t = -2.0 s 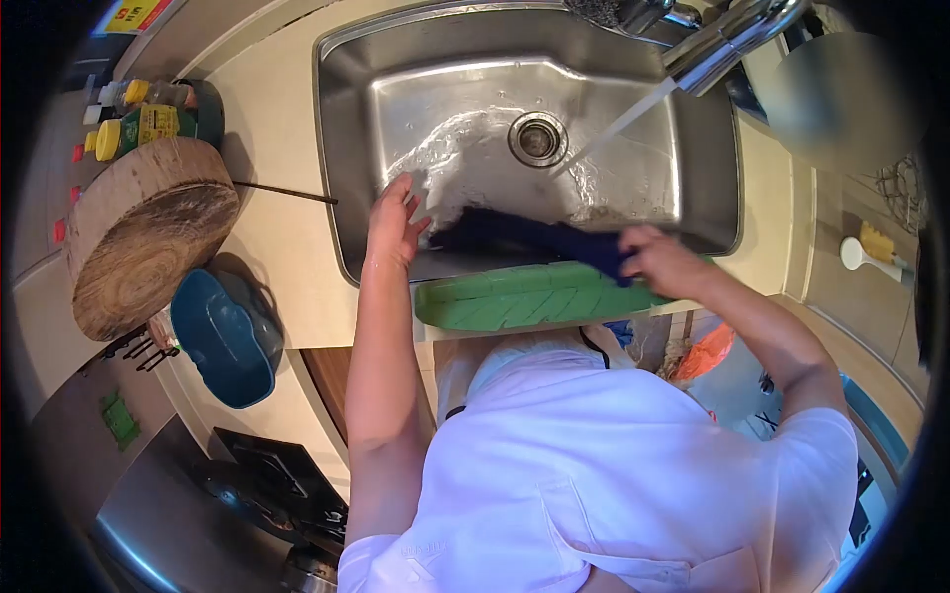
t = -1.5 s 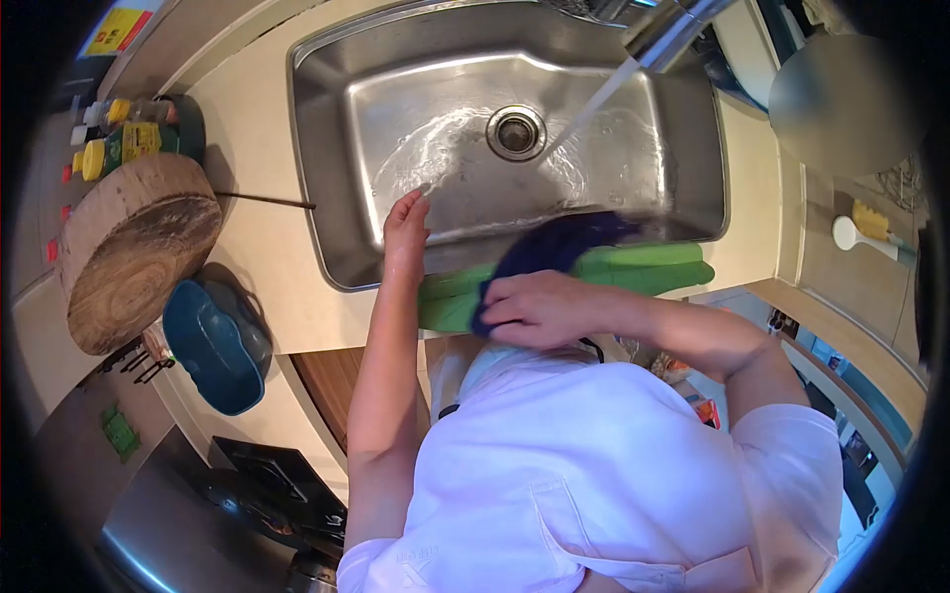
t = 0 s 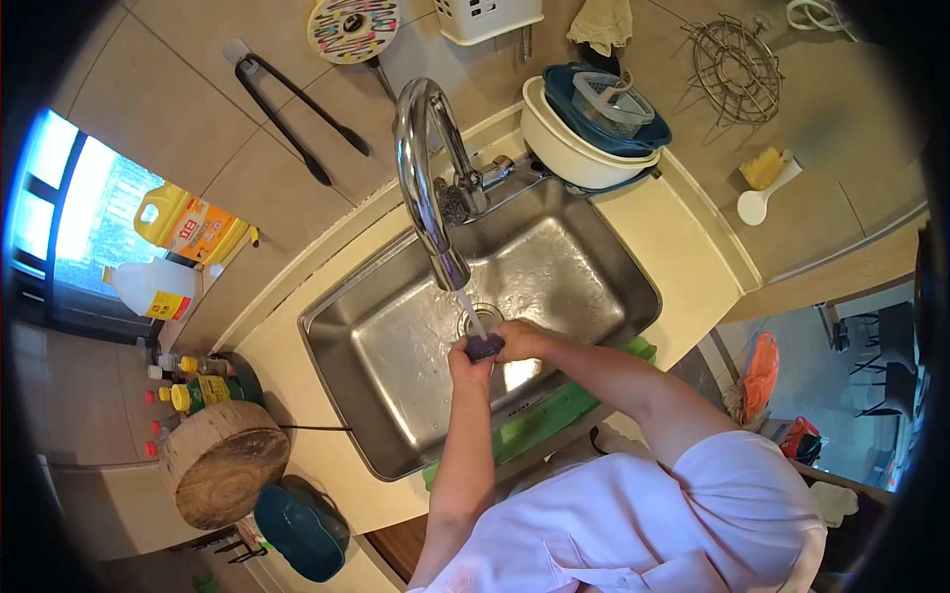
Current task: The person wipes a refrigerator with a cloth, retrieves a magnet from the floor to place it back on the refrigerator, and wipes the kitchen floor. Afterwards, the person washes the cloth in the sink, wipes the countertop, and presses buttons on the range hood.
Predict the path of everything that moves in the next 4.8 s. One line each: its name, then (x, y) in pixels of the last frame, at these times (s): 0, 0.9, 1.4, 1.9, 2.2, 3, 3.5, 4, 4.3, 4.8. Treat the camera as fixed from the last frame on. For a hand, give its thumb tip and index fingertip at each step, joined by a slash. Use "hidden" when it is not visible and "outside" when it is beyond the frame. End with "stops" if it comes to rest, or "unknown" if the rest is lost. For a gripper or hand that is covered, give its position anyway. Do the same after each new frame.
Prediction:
purple cloth: (482, 347) (504, 340) (487, 359) (469, 364) (470, 369) (505, 344) (488, 333) (444, 349) (416, 381) (378, 368)
chrome faucet handle: (500, 168) (500, 168) (500, 168) (500, 168) (500, 168) (509, 186) (507, 176) stops
left hand: (464, 336)/(473, 329) (474, 323)/(508, 320) (475, 339)/(488, 343) (459, 351)/(468, 351) (460, 354)/(471, 354) (490, 330)/(502, 330) (473, 336)/(500, 330) (467, 373)/(447, 357) (384, 368)/(409, 358) (361, 351)/(350, 347)
right hand: (499, 360)/(493, 343) (528, 250)/(531, 236) (539, 204)/(536, 205) (481, 343)/(481, 335) (469, 338)/(469, 336) (506, 200)/(519, 175) (486, 297)/(473, 307) (430, 364)/(427, 346) (424, 383)/(409, 371) (381, 369)/(389, 358)

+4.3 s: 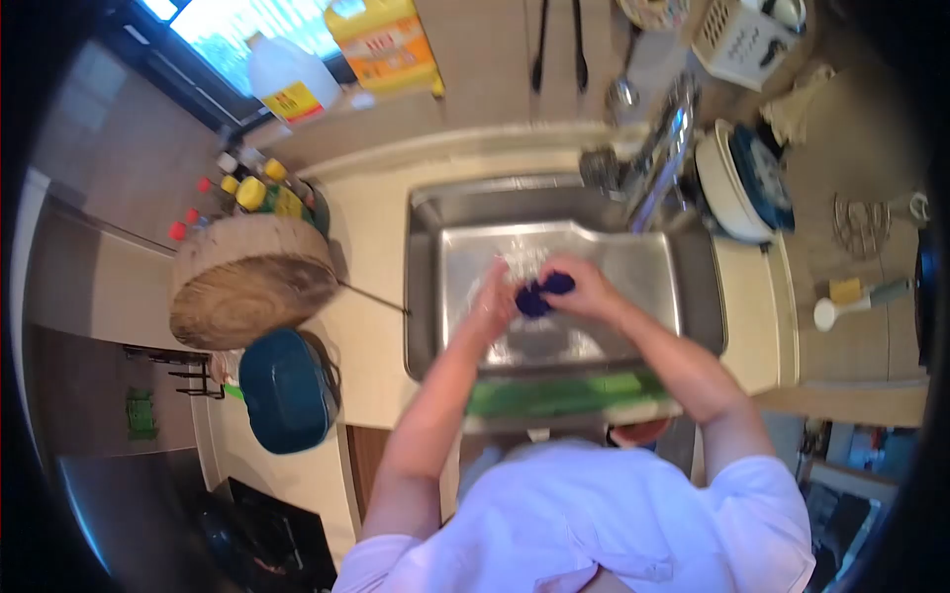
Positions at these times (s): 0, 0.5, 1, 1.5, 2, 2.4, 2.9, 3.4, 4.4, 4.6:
purple cloth: (542, 294) (529, 260) (611, 317) (628, 297) (642, 279) (720, 301) (732, 388) (539, 419) (397, 416) (458, 448)
teal plastic basin: (288, 390) (288, 390) (288, 390) (288, 390) (288, 390) (288, 390) (288, 390) (288, 390) (285, 386) (334, 385)
left hand: (509, 268)/(525, 274) (518, 237)/(509, 228) (610, 304)/(620, 303) (627, 356)/(629, 351) (645, 282)/(652, 272) (662, 300)/(659, 281) (553, 332)/(545, 300) (397, 408)/(379, 376) (304, 431)/(314, 423) (341, 442)/(351, 430)
right hand: (545, 299)/(543, 281) (537, 262)/(549, 256) (556, 260)/(546, 269) (540, 308)/(545, 304) (629, 271)/(604, 284) (732, 303)/(722, 293) (720, 412)/(727, 391) (513, 447)/(509, 425) (416, 447)/(402, 434) (472, 475)/(463, 464)

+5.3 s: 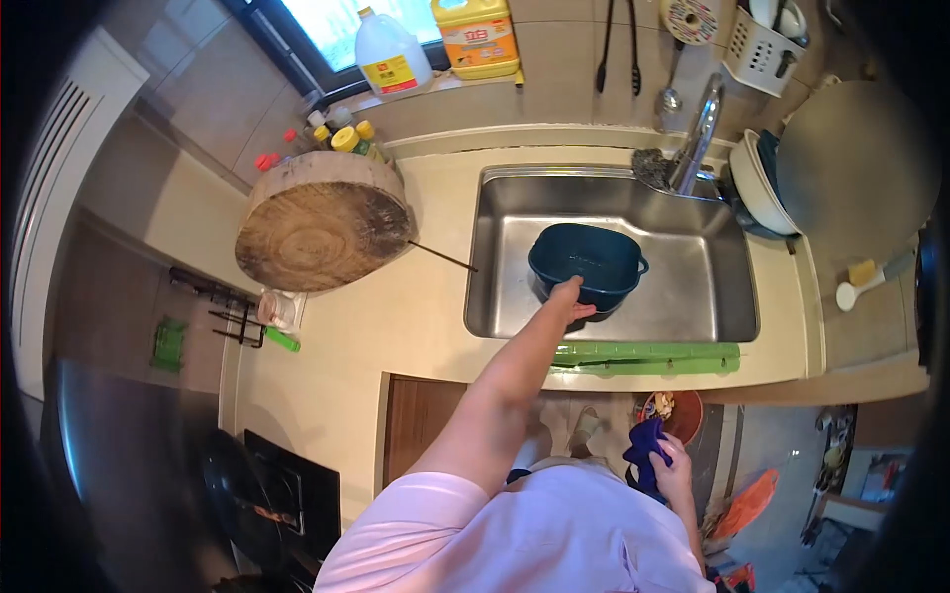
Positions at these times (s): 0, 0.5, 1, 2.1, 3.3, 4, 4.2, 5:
purple cloth: (646, 451) (535, 372) (398, 397) (613, 308) (462, 322) (453, 184) (481, 169) (375, 320)
left hand: (582, 277)/(578, 286) (511, 335)/(544, 326) (372, 376)/(394, 372) (626, 273)/(622, 263) (430, 295)/(423, 295) (476, 185)/(472, 168) (500, 160)/(498, 146) (388, 342)/(381, 321)
right hand: (652, 456)/(654, 442) (542, 384)/(537, 353) (463, 274)/(471, 273) (648, 352)/(640, 348) (799, 45)/(799, 31) (842, 338)/(841, 332) (837, 400)/(837, 395) (763, 290)/(763, 287)

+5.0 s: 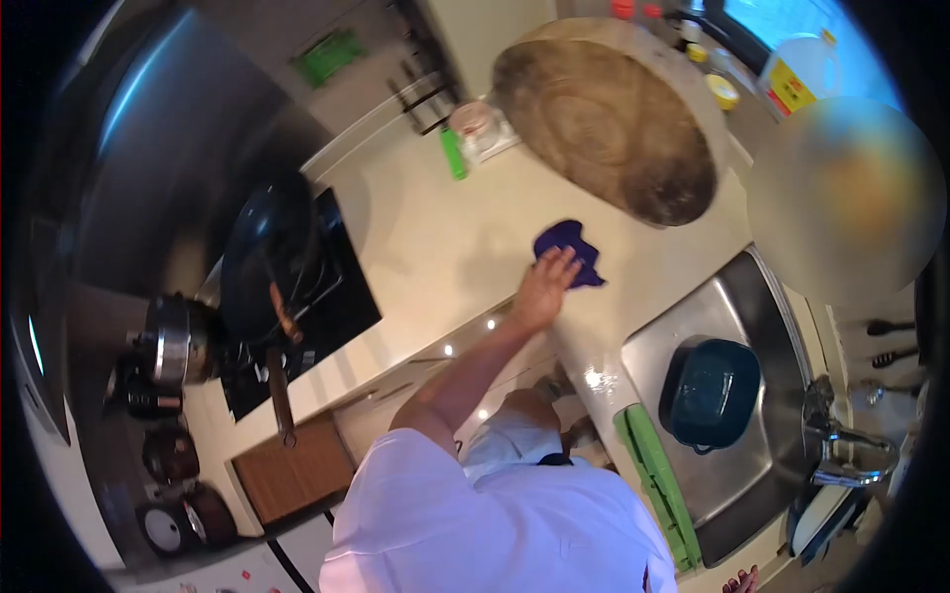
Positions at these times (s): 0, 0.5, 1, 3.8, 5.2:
purple cloth: (568, 252) (383, 222) (482, 269) hidden hidden
left hand: (557, 281)/(573, 260) (413, 236)/(407, 221) (491, 301)/(497, 279) unknown
right hand: (752, 572)/(753, 566) (735, 555)/(739, 550) (699, 576)/(702, 568) unknown

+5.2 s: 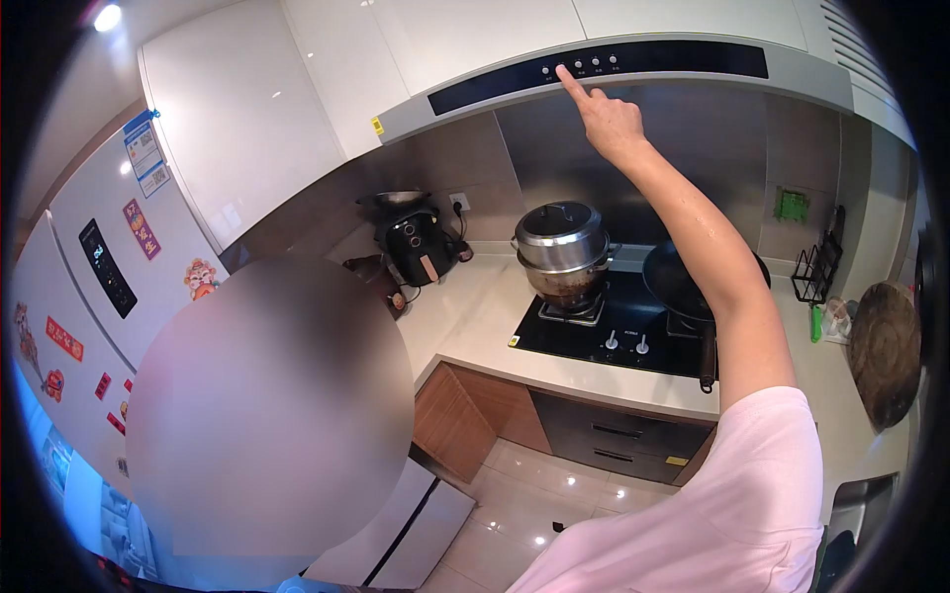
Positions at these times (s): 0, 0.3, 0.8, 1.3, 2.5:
left hand: (469, 591)/(465, 584) outside/(465, 587) outside outside outside
right hand: (596, 114)/(562, 67) (581, 122)/(553, 75) (565, 136)/(553, 83) (570, 114)/(546, 69) (430, 544)/(416, 538)

